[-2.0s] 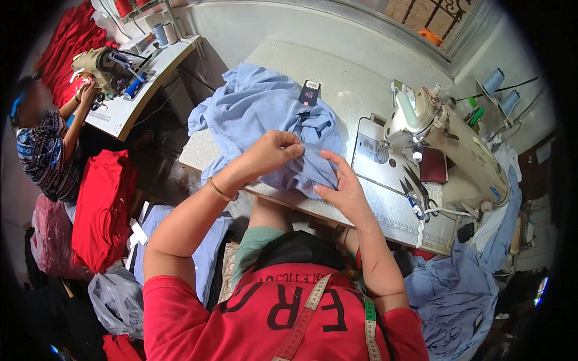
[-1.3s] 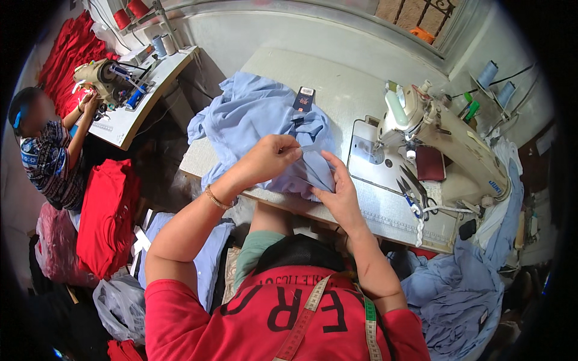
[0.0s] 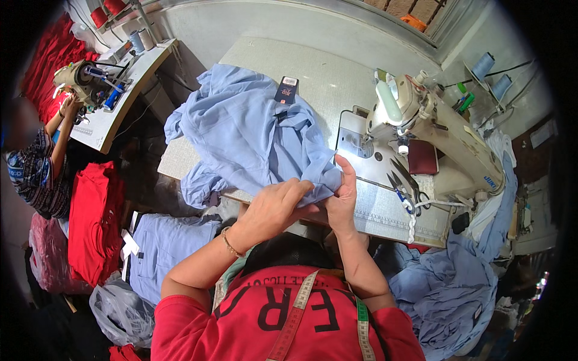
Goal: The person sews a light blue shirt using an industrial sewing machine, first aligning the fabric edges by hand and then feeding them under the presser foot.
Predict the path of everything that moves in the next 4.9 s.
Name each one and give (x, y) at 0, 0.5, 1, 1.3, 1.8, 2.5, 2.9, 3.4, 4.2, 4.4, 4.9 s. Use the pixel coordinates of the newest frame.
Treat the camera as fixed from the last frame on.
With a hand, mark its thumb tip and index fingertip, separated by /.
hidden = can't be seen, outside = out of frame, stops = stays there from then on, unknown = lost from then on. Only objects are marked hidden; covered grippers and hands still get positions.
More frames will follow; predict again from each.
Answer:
light blue shirt with hang tag: (255, 138) (255, 138) (254, 138) (254, 139) (252, 134) (248, 125) (246, 127) (244, 131) stops
left hand: (300, 206)/(310, 186) (296, 202)/(307, 186) (296, 204)/(307, 187) (297, 205)/(309, 188) (302, 192)/(296, 185) (304, 187)/(306, 183) (299, 175)/(296, 174) (297, 187)/(296, 178) (285, 192)/(286, 184) stops
right hand: (315, 188)/(334, 156) (317, 192)/(333, 159) (315, 194)/(334, 161) (315, 197)/(332, 161) (312, 205)/(323, 177) (317, 210)/(333, 172) (319, 205)/(332, 166) (317, 205)/(327, 163) (316, 205)/(320, 165) (315, 206)/(317, 167) (314, 206)/(314, 169)

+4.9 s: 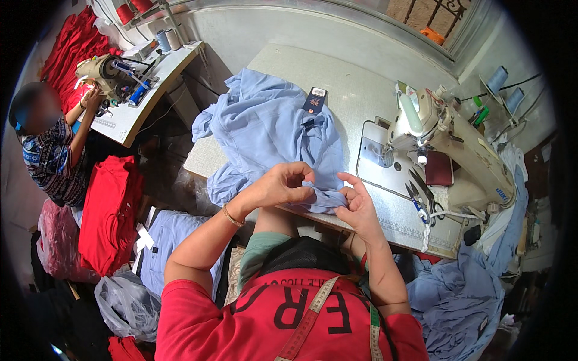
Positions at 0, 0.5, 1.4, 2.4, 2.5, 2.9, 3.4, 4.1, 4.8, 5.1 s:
light blue shirt with hang tag: (273, 137) (273, 137) (272, 135) (280, 141) (281, 141) (281, 140) (280, 140) (284, 141) (277, 150) (281, 153)
left hand: (310, 194)/(311, 187) (309, 191)/(312, 187) (309, 182)/(309, 178) (319, 225)/(338, 217) (321, 225)/(339, 216) (316, 210)/(334, 190) (319, 202)/(324, 186) (335, 194)/(347, 183) (237, 275)/(237, 276) (299, 281)/(310, 271)
right hand: (335, 211)/(337, 175) (332, 210)/(336, 171) (332, 205)/(339, 170) (337, 193)/(353, 159) (338, 192)/(352, 160) (339, 194)/(353, 161) (335, 195)/(352, 162) (345, 167)/(350, 143) (355, 164)/(357, 143) (350, 165)/(357, 142)

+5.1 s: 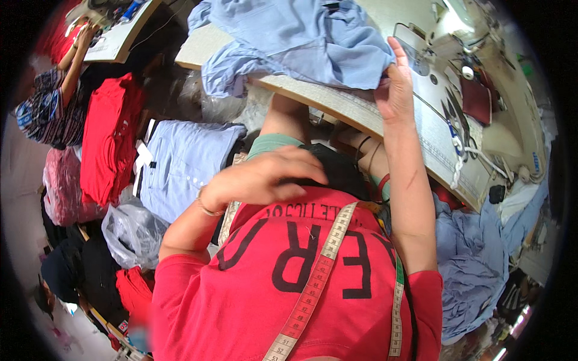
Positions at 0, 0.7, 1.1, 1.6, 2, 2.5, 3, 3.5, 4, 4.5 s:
light blue shirt with hang tag: (294, 38) (296, 34) (291, 28) (293, 20) (284, 13) (290, 16) (289, 15) (287, 17) (285, 16) (291, 6)
multicolored measuring tape: (316, 280) (344, 233) (203, 147) (288, 151) (308, 116) (291, 125) (268, 148) (309, 149) (296, 152) (280, 117)
left hand: (306, 192)/(322, 180) (375, 175)/(380, 179) outside (301, 89)/(334, 69) (342, 48)/(351, 37) (358, 42)/(365, 64) (338, 35)/(356, 70) (345, 66)/(349, 67) (341, 65)/(344, 73) (342, 46)/(346, 44)
right hand: (380, 60)/(388, 38) (376, 62)/(382, 38) (375, 68)/(382, 45) (379, 65)/(389, 47) (375, 73)/(386, 49) (372, 76)/(387, 46) (368, 82)/(383, 48) (368, 81)/(383, 49) (367, 83)/(382, 51) (368, 86)/(383, 50)

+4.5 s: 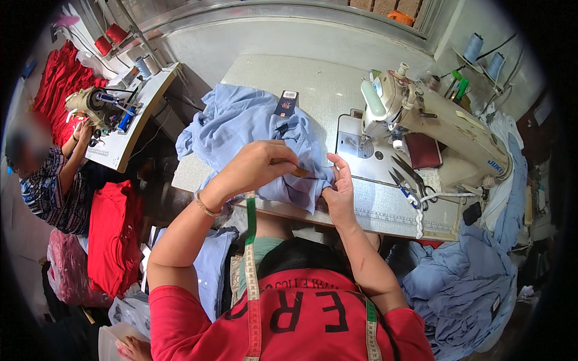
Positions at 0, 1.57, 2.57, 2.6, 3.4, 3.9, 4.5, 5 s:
light blue shirt with hang tag: (251, 135) (251, 136) (249, 157) (249, 157) (247, 159) (247, 130) stops
multicolored measuring tape: (250, 248) (265, 240) (266, 228) (263, 229) (250, 238) (240, 232) (247, 236) (243, 237)
left hand: (291, 168)/(295, 165) (305, 176)/(301, 168) (293, 158)/(294, 152) (293, 158)/(294, 152) (289, 161)/(301, 150) (286, 170)/(287, 168) (289, 167)/(287, 160) (283, 167)/(291, 149)
right hand: (322, 188)/(328, 153) (317, 191)/(324, 156) (315, 197)/(325, 160) (316, 197)/(325, 160) (319, 195)/(326, 158) (319, 195)/(328, 158) (319, 198)/(326, 160) (317, 199)/(324, 160)

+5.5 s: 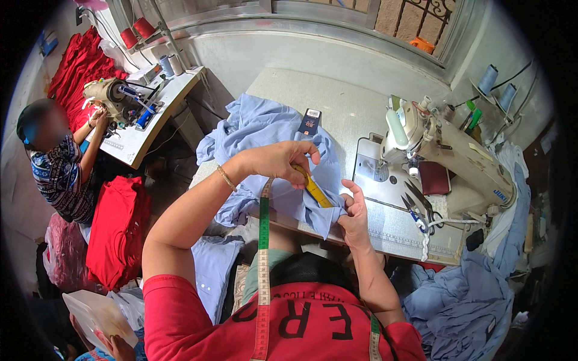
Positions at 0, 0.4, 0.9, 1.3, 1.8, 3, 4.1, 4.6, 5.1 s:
light blue shirt with hang tag: (269, 140) (274, 152) (278, 165) (280, 163) (274, 161) (267, 155) (269, 156) (276, 162) (276, 162)
multicolored measuring tape: (264, 247) (266, 257) (260, 309) stops
left hand: (304, 184)/(315, 165) (298, 186)/(307, 173) (302, 253)/(307, 238) (320, 216)/(325, 199) (311, 216)/(325, 201) (311, 204)/(313, 190) (305, 191)/(316, 172) (317, 239)/(335, 227) (314, 230)/(338, 217)
right hand: (331, 216)/(342, 180) (333, 213)/(344, 177) (332, 211)/(345, 175) (333, 212)/(347, 175) (320, 214)/(333, 178) (320, 203)/(327, 166) (324, 200)/(333, 165) (333, 202)/(346, 170) (333, 204)/(347, 171)

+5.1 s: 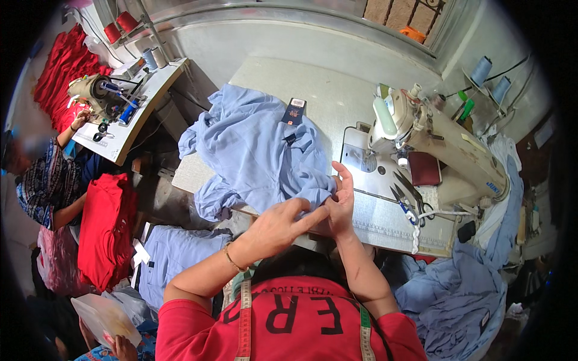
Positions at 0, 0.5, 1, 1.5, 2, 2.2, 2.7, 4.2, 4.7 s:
light blue shirt with hang tag: (258, 153) (254, 146) (251, 142) (249, 141) (246, 142) (247, 142) (248, 143) (247, 143) (255, 148)
left hand: (299, 224)/(323, 210) (293, 188)/(294, 176) (295, 170)/(296, 172) (294, 173)/(289, 169) (294, 176)/(293, 157) (291, 179)/(292, 160) (284, 181)/(289, 174) (283, 182)/(286, 177) (294, 197)/(293, 164)
right hand: (319, 196)/(333, 162) (314, 203)/(330, 168) (314, 201)/(332, 169) (312, 202)/(329, 169) (312, 204)/(326, 172) (311, 205)/(325, 171) (310, 206)/(322, 172) (308, 206)/(321, 172) (314, 195)/(329, 160)

